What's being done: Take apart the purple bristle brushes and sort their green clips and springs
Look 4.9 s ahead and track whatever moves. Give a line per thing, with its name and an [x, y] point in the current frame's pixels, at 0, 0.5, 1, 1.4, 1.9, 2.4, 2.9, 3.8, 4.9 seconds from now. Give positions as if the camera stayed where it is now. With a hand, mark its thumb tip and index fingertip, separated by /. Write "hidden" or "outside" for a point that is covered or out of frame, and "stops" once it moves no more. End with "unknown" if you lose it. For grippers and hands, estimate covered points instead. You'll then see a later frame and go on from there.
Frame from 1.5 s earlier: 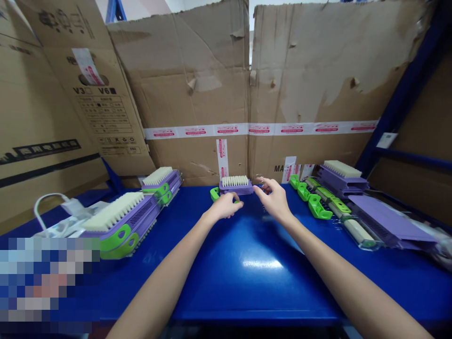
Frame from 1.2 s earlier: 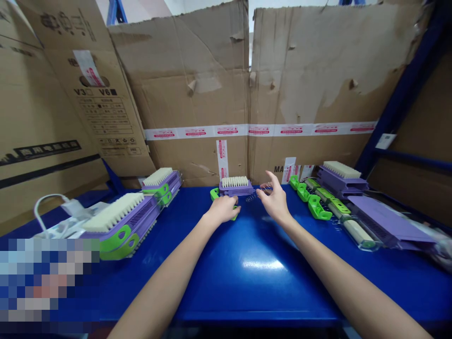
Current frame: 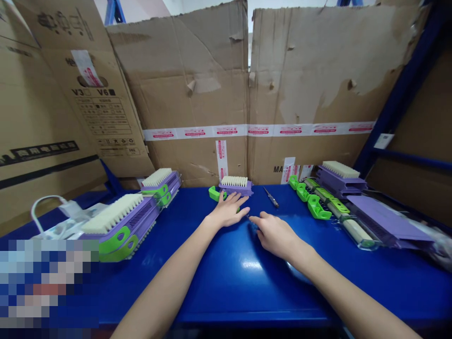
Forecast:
metal coil spring: [253, 230] [327, 240] [348, 237] [331, 208] [329, 209] [331, 213] [333, 215] [337, 218] hidden
left hand: [249, 209]/[249, 198] [249, 211]/[246, 199] [250, 212]/[246, 199] [249, 212]/[246, 199] [249, 213]/[247, 199] [250, 213]/[246, 199] [249, 213]/[246, 199] [249, 213]/[246, 201] [235, 200]/[233, 196]
right hand: [263, 229]/[251, 222] [332, 250]/[325, 236] [357, 243]/[355, 234] [339, 214]/[337, 212] [335, 212]/[334, 212] [329, 213]/[331, 210] [330, 215]/[331, 208] [340, 218]/[336, 209] [311, 210]/[311, 203]

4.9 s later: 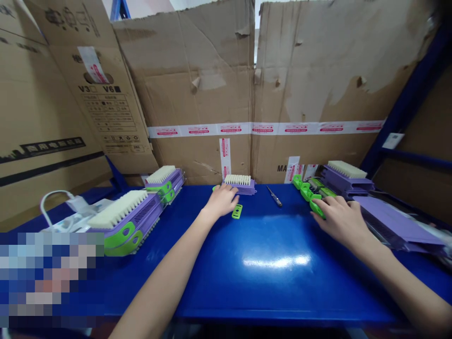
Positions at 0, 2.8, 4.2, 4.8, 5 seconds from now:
small green slotted plate: [237, 212] hidden [368, 230] stops
green end clip: [216, 189] [221, 193] [272, 228] [338, 235] [337, 231]
left hand: [237, 198]/[236, 194] [226, 199]/[223, 197] [257, 205]/[252, 201] [226, 197]/[223, 198] [226, 197]/[223, 198]

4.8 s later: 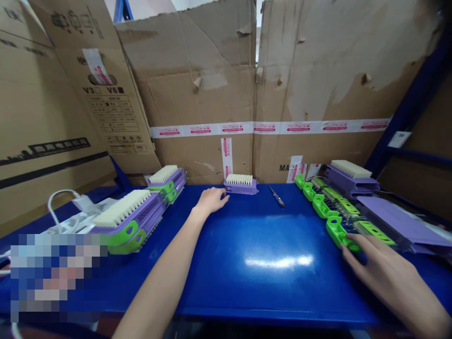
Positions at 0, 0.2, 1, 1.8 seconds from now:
right hand: [342, 243]/[343, 240] [346, 243]/[349, 238] [341, 235]/[349, 230] [248, 191]/[249, 186]

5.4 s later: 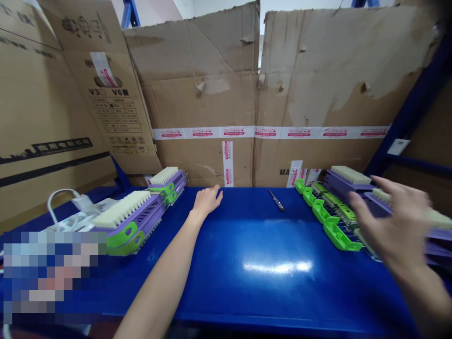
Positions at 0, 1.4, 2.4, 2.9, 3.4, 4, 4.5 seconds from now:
purple bristle brush: [167, 180] [173, 176] [245, 204] [235, 195] [235, 194] [222, 194] [221, 194]
clear plastic cover: hidden hidden [259, 209] [268, 195] [261, 198] stops
small screwdriver: [276, 201] [276, 201] [276, 201] [276, 201] [276, 201] [276, 198] [277, 189]
green end clip: hidden hidden hidden [217, 211] [212, 201] [207, 190] [206, 191]
left hand: [221, 192]/[219, 190] [187, 175]/[172, 166] [244, 220]/[244, 192] [242, 207]/[233, 189] [242, 208]/[235, 183] [241, 204]/[233, 187] [242, 192]/[236, 185]
right hand: [335, 187]/[349, 170] [253, 208]/[254, 208] [249, 221]/[249, 193] [265, 189]/[260, 188] [253, 205]/[262, 188] [281, 200]/[279, 195] [275, 190]/[270, 183]

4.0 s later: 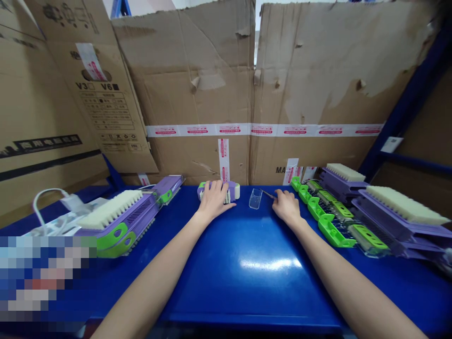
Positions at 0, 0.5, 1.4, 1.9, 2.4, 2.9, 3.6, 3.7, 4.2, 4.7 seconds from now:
small screwdriver: [271, 196] [271, 187] [254, 193] [253, 194] [252, 194] [249, 198] [274, 191] stops
small green and white brush insert: [237, 192] [236, 192] [237, 193] [237, 192] [237, 193] [238, 190] [241, 183] [242, 181] [259, 195] [258, 198]
left hand: [237, 202]/[229, 185] [238, 190]/[232, 184] [239, 189]/[238, 185] [238, 190]/[238, 185] [240, 191]/[238, 186] [239, 191]/[239, 186] [245, 187]/[241, 182] [245, 185]/[243, 180] [259, 198]/[257, 194] [262, 199]/[260, 195]
right hand: [277, 199]/[274, 193] [271, 189]/[265, 182] [261, 199]/[254, 186] [259, 201]/[252, 188] [257, 200]/[251, 187] [254, 205]/[248, 192] [276, 192]/[274, 183] [276, 194]/[275, 185] [275, 196]/[274, 187] [272, 193]/[270, 185]

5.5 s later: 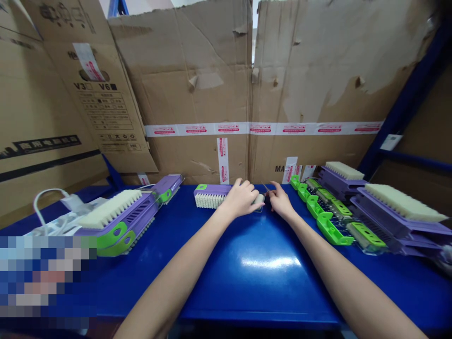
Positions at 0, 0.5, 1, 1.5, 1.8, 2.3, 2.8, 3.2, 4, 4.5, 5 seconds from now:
purple bristle brush: [213, 196] [202, 192] [222, 203] [233, 196] [237, 190] [233, 192] [238, 190] [254, 187] [245, 182] [248, 186] [254, 175]
small screwdriver: [269, 191] [273, 191] [273, 192] [274, 190] [274, 192] hidden hidden hidden hidden hidden [280, 205]
green end clip: [201, 189] [186, 193] [207, 213] [221, 198] [229, 190] [224, 203] [237, 192] [249, 181] [227, 188] [221, 193] [222, 195]
left hand: [262, 204]/[253, 197] [227, 189]/[212, 180] [234, 194]/[233, 185] [233, 180]/[231, 187] [237, 188]/[235, 182] [221, 180]/[224, 186] [231, 203]/[234, 182] [240, 194]/[255, 184] [232, 191]/[228, 175] [227, 199]/[221, 180] [226, 198]/[225, 185]
right hand: [270, 192]/[269, 182] [276, 195]/[275, 182] [276, 196]/[275, 184] [276, 195]/[274, 185] [276, 195]/[275, 188] [250, 201]/[251, 187] [253, 198]/[258, 181] [260, 195]/[256, 173] [255, 192]/[252, 173] [255, 191]/[242, 179] [245, 187]/[261, 168]

